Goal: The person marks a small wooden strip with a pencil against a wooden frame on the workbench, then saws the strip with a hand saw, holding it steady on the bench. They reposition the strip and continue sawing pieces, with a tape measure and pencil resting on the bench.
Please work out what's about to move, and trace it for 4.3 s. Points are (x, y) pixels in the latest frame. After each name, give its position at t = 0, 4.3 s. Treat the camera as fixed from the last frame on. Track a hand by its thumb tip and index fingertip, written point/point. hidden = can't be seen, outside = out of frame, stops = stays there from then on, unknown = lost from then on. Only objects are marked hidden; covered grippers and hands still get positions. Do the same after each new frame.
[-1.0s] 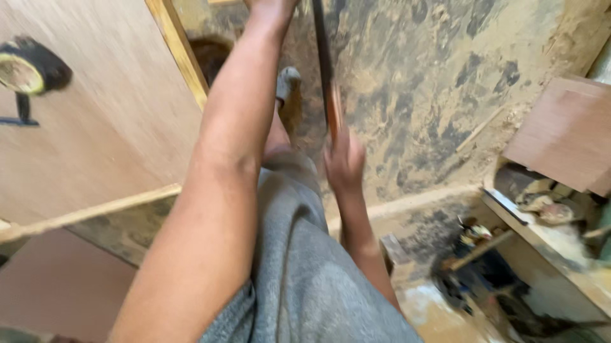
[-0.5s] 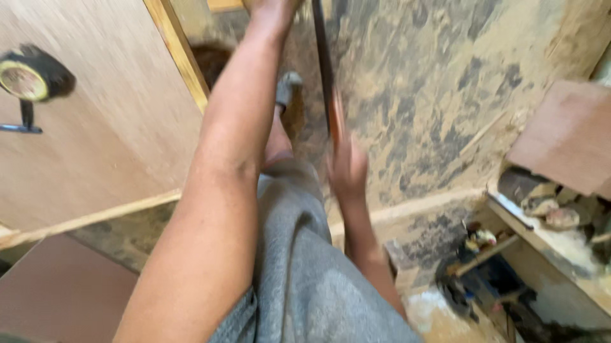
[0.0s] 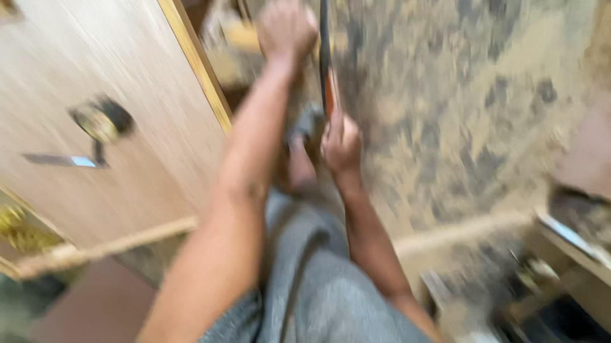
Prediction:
small orange-brown wooden strip: (258, 36) (274, 42)
right hand: (340, 105)/(333, 124) (353, 116)/(345, 128)

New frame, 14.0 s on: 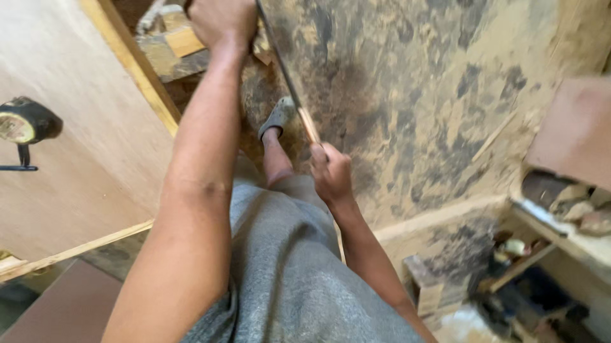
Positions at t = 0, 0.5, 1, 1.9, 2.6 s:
hand saw with orange handle: (294, 97) (276, 63) (338, 121) (315, 102) (321, 145)
small orange-brown wooden strip: hidden hidden (207, 28) (172, 132) outside
right hand: (316, 144)/(317, 161) (289, 103)/(294, 116) (357, 154)/(348, 169) (336, 124)/(326, 143) (335, 180)/(318, 188)

